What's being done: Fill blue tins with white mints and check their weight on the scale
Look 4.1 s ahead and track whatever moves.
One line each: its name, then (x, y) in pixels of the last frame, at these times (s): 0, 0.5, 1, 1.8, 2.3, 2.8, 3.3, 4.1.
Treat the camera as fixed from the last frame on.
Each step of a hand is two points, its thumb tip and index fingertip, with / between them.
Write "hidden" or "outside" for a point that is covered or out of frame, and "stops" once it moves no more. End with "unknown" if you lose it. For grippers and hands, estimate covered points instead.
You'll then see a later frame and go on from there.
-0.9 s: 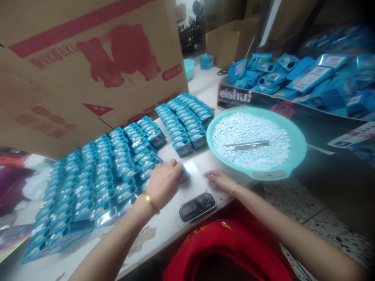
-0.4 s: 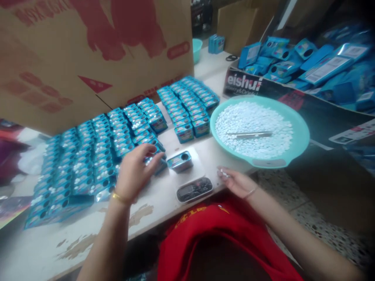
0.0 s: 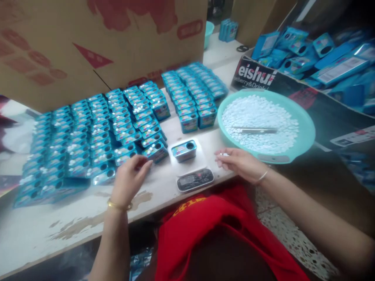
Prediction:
small handful of white mints: (223, 156) hidden hidden (205, 157) (201, 155) (201, 157) (213, 160) hidden
left hand: (152, 163)/(149, 163) (156, 165)/(155, 166) (156, 167)/(155, 168) (186, 159)/(176, 142) (179, 155)/(188, 147) (178, 159)/(187, 151) (187, 155)/(179, 145) (233, 189)/(230, 190)
right hand: (217, 157)/(216, 155) (188, 145)/(184, 144) (196, 129)/(195, 130) (204, 151)/(201, 153) (201, 147)/(200, 148) (200, 149)/(196, 149) (210, 154)/(207, 152) (224, 177)/(214, 173)

